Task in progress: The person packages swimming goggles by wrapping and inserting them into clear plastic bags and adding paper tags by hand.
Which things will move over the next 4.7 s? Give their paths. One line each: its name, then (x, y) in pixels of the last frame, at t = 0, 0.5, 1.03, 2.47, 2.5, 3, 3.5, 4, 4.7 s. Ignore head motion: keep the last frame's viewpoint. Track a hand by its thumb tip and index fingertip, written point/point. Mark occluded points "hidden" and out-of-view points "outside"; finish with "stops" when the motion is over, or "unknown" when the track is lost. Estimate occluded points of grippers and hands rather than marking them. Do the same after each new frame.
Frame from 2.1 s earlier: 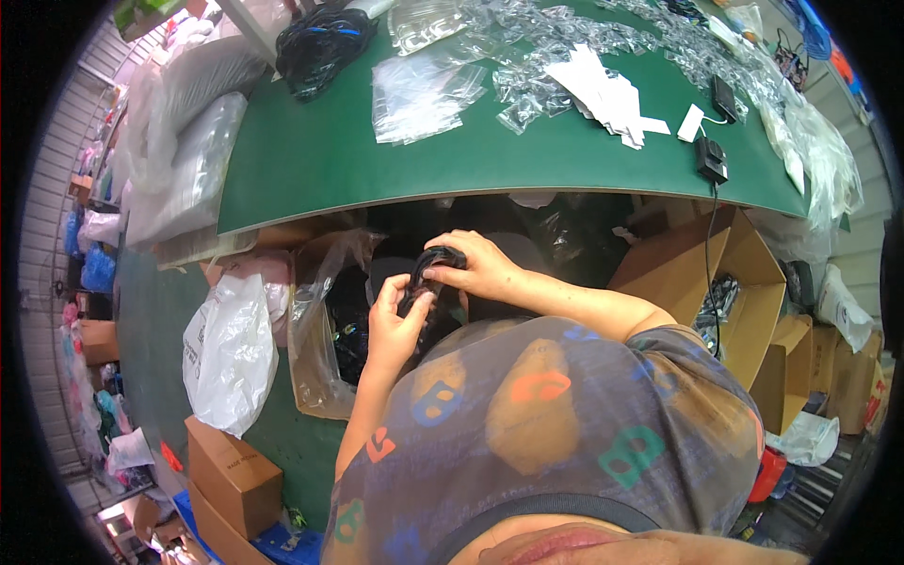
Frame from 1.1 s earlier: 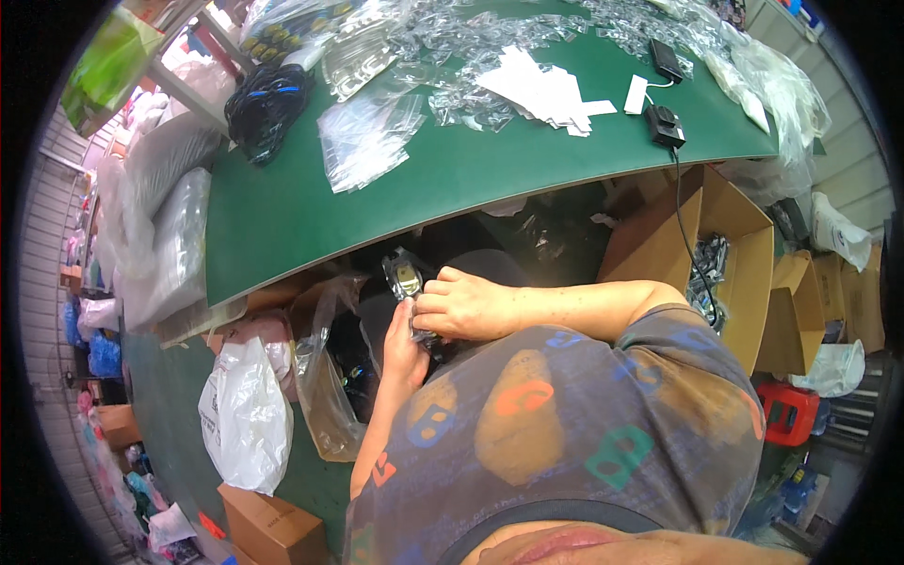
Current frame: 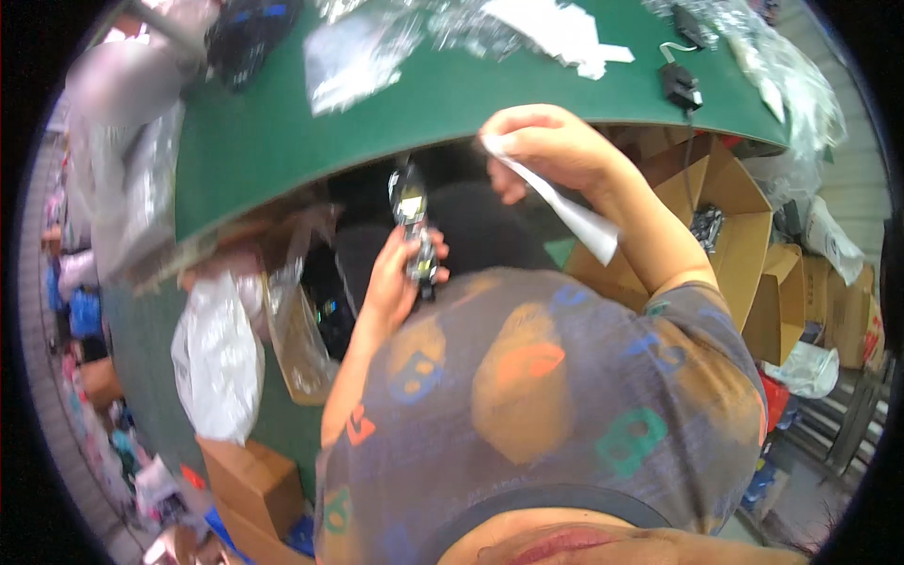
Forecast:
black swimming goggles with mirrored lenses: (415, 233) (410, 244) (351, 241) (393, 291) (393, 293) (404, 289) (425, 219) (460, 201) (462, 201)
white paper tag: (562, 206) (403, 236) (338, 237) (393, 298) (392, 298) (407, 284) (440, 209) (475, 195) (476, 195)
clear plastic zip bag: hidden hidden hidden hidden hidden hidden hidden (355, 58) (342, 76)
left hand: (417, 242)/(423, 223) (414, 238)/(422, 223) (361, 245)/(367, 224) (379, 270)/(410, 273) (381, 270)/(410, 272) (378, 254)/(430, 284) (440, 226)/(429, 201) (370, 37)/(366, 32) (398, 134)/(360, 87)
right hand: (500, 145)/(483, 148) (408, 198)/(405, 181) (441, 220)/(424, 220) (429, 262)/(403, 262) (429, 261)/(403, 261) (429, 282)/(418, 266) (426, 249)/(425, 239) (453, 217)/(457, 220) (452, 215)/(454, 215)

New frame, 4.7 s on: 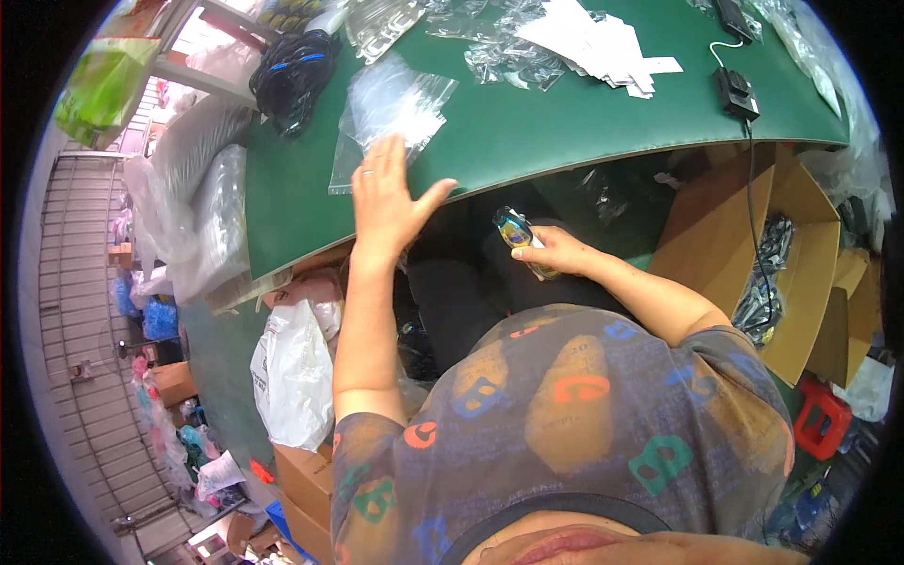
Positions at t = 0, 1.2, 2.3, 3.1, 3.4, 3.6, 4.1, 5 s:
black swimming goggles with mirrored lenses: (523, 240) (476, 263) (498, 283) (480, 275) (503, 283) (482, 278) (488, 285) (493, 290)
white paper tag: (533, 239) (486, 256) hidden (487, 266) (491, 270) (493, 272) (500, 279) hidden
clear plastic zip bag: (381, 134) (469, 252) (481, 271) (428, 257) (449, 252) (448, 254) (441, 271) (446, 280)
left hand: (448, 185)/(401, 143) (478, 304)/(473, 304) (472, 278)/(472, 271) (464, 301)/(459, 299) (475, 298)/(470, 295) (474, 298)/(470, 296) (490, 323)/(482, 309) (468, 276)/(485, 262)
right hand: (513, 256)/(517, 253) (482, 296)/(473, 275) (518, 307)/(525, 282) (472, 285)/(476, 287) (495, 273)/(487, 289) (483, 297)/(481, 290) (493, 304)/(491, 299) (521, 314)/(501, 291)

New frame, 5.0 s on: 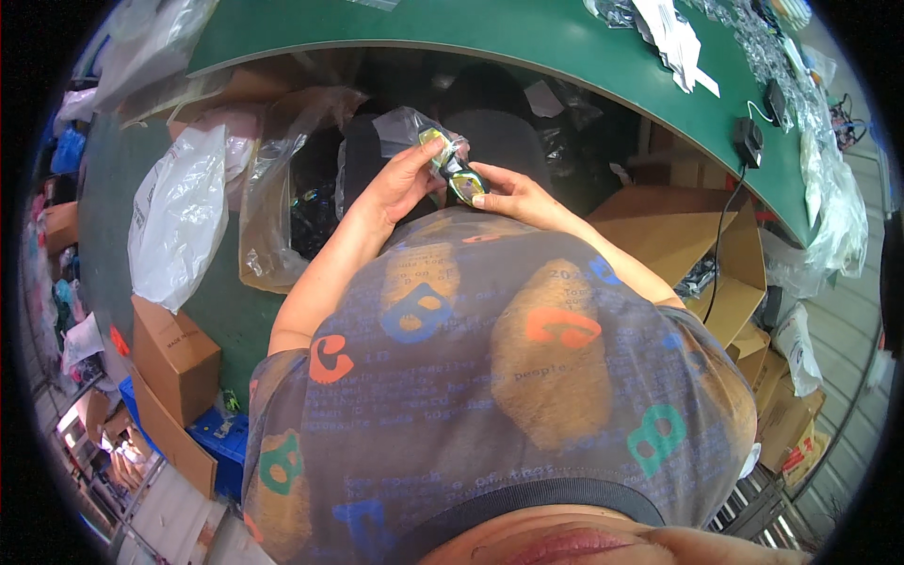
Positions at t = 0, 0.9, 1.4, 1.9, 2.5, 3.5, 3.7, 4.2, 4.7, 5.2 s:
black swimming goggles with mirrored lenses: (452, 165) (437, 157) (431, 143) (432, 144) (421, 148) (417, 141) (417, 144) (431, 210) (427, 214) (422, 218)
clear plastic zip bag: (407, 134) (385, 138) (416, 117) (414, 116) (395, 127) (414, 136) (415, 139) (430, 207) (415, 199) (420, 212)
left hand: (434, 139)/(453, 136) (410, 157)/(411, 167) (418, 155)/(415, 151) (420, 157)/(417, 152) (403, 154)/(401, 151) (432, 177)/(419, 168) (426, 173)/(420, 169) (418, 217)/(406, 213) (425, 214)/(416, 201) (404, 197)/(400, 191)
right hand: (474, 201)/(457, 172) (464, 182)/(438, 129) (445, 167)/(441, 143) (437, 168)/(437, 147) (443, 166)/(434, 137) (430, 152)/(435, 156) (443, 175)/(446, 173) (415, 170)/(404, 203) (412, 180)/(397, 183) (422, 184)/(406, 187)

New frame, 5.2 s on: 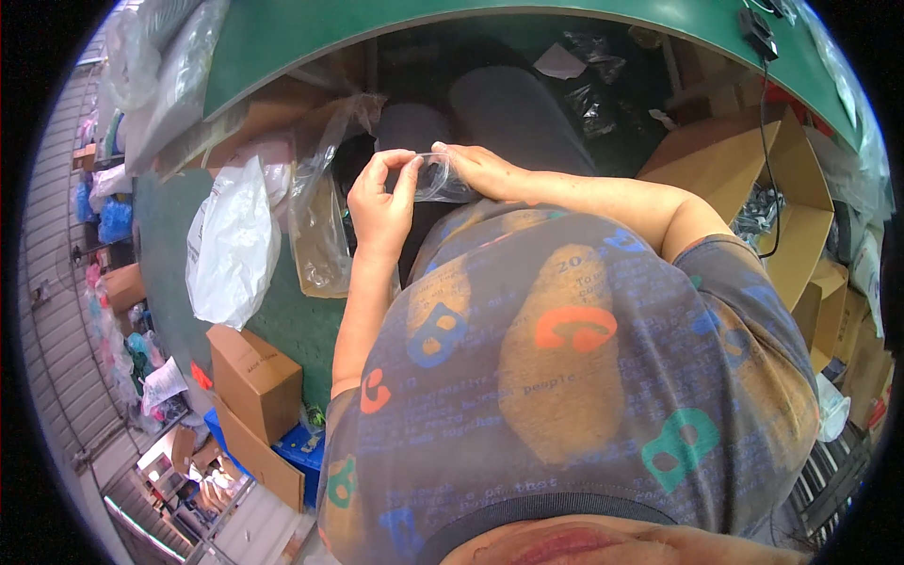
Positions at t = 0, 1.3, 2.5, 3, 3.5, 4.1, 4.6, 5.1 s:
black swimming goggles with mirrored lenses: (446, 184) (473, 173) (459, 180) stops
clear plastic zip bag: (442, 178) (464, 165) (450, 165) (452, 165) (453, 165) (454, 167) (457, 171) (459, 173)
left hand: (418, 164)/(414, 159) (455, 178)/(446, 174) (434, 165)/(431, 158) (438, 160)/(418, 136) (440, 160)/(421, 136) (445, 159)/(425, 135) stops
right hand: (437, 151)/(430, 162) (469, 135)/(467, 138) (466, 143)/(462, 133) (465, 140)/(463, 137) (459, 139)/(460, 136) (452, 140)/(453, 137) (445, 149)/(446, 146) (445, 149)/(443, 150)

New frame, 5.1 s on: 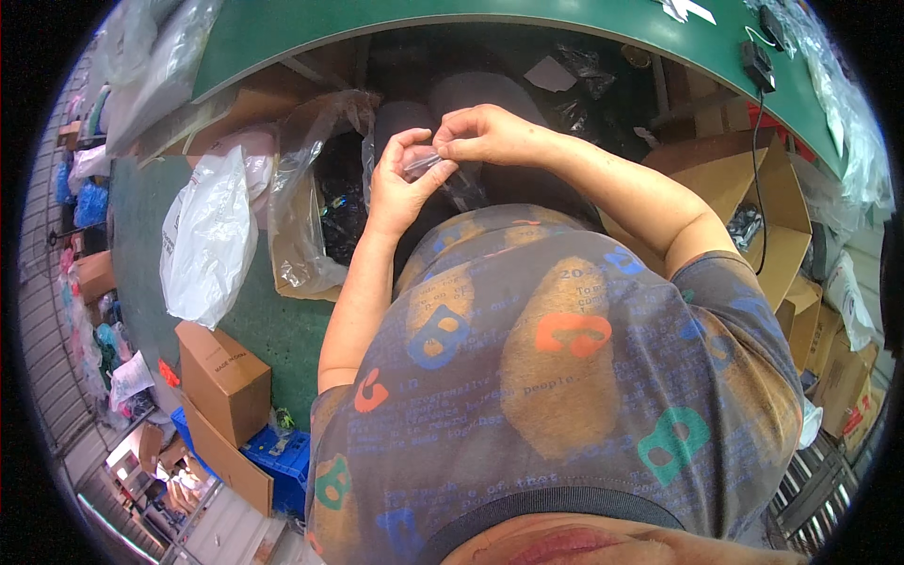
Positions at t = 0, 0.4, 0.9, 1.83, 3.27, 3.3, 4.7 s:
black swimming goggles with mirrored lenses: (463, 189) (465, 196) (465, 202) (466, 213) outside hidden hidden
clear plastic zip bag: (456, 181) (457, 188) (458, 195) (459, 210) outside hidden hidden
left hand: (452, 167)/(429, 136) (455, 172)/(433, 138) (461, 171)/(403, 103) (438, 209)/(424, 207) unknown
right hand: (445, 156)/(442, 156) (443, 165)/(444, 165) (431, 163)/(440, 161) (471, 201)/(460, 189) outside outside outside

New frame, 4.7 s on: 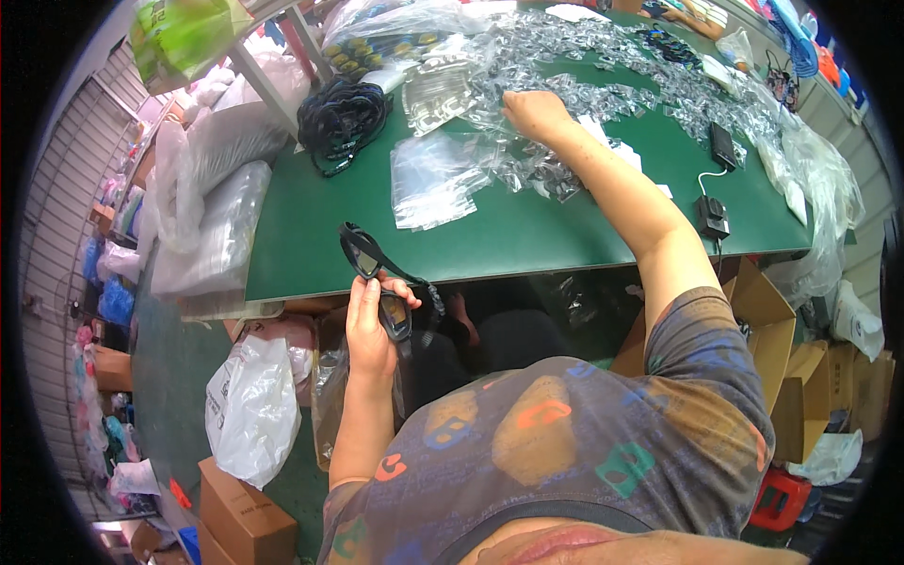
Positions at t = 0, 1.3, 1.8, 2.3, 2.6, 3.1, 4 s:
black swimming goggles with mirrored lenses: (379, 282) (413, 291) (410, 306) (415, 322) (463, 330) (472, 327) (487, 330)
small clear accessory packet: hidden hidden hidden hidden (523, 178) (502, 240) (488, 358)
left hand: (372, 281)/(386, 275) (426, 295)/(420, 278) (413, 312)/(418, 304) (410, 334)/(405, 327) (464, 335)/(467, 334) (472, 327)/(480, 324) (486, 331)/(495, 333)
right hand: (506, 113)/(515, 110) (432, 289)/(417, 257) (445, 287)/(431, 248) (495, 298)/(485, 287) (518, 192)/(525, 184) (516, 263)/(522, 257) (642, 212)/(644, 204)

